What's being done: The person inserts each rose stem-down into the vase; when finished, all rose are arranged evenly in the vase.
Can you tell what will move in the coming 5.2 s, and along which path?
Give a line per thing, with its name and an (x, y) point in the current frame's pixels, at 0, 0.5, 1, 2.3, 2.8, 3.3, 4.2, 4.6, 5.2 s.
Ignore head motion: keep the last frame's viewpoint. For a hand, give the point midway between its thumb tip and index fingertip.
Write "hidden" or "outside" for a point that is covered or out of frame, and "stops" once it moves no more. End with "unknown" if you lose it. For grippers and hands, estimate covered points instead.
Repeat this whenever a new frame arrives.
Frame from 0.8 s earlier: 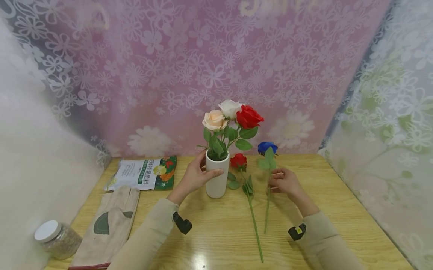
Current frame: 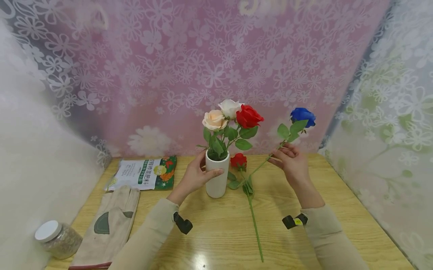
blue rose: (284, 143) (295, 133) (298, 125) (266, 127) (261, 126) (253, 126) (235, 134) (234, 134) (233, 143)
right hand: (282, 147) (285, 138) (284, 131) (253, 129) (247, 135) (242, 138) (232, 149) (232, 147) (232, 152)

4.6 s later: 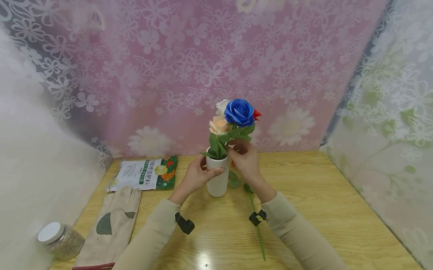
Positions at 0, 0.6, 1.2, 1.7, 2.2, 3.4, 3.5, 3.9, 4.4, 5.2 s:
blue rose: (233, 133) (232, 141) stops
red rose: (248, 187) (248, 187) (248, 187) (248, 187) (248, 187) (249, 184) (249, 184) (254, 181) (257, 169) (300, 136)
right hand: (232, 146) (232, 150) (229, 153) (236, 154) (249, 165) (253, 189) (253, 189) (257, 188) (260, 176) (288, 145)

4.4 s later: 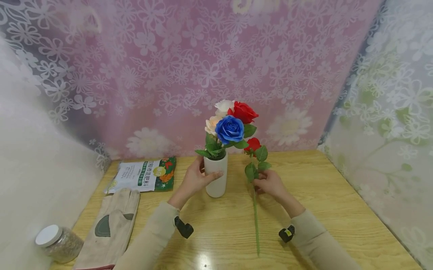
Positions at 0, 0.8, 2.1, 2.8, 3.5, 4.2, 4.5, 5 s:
red rose: (254, 169) (294, 135) (306, 115) (302, 113) (274, 113) (245, 129) (244, 131) (243, 133)
right hand: (258, 176) (284, 144) (287, 119) (280, 120) (253, 129) (234, 151) (233, 157) (236, 143)

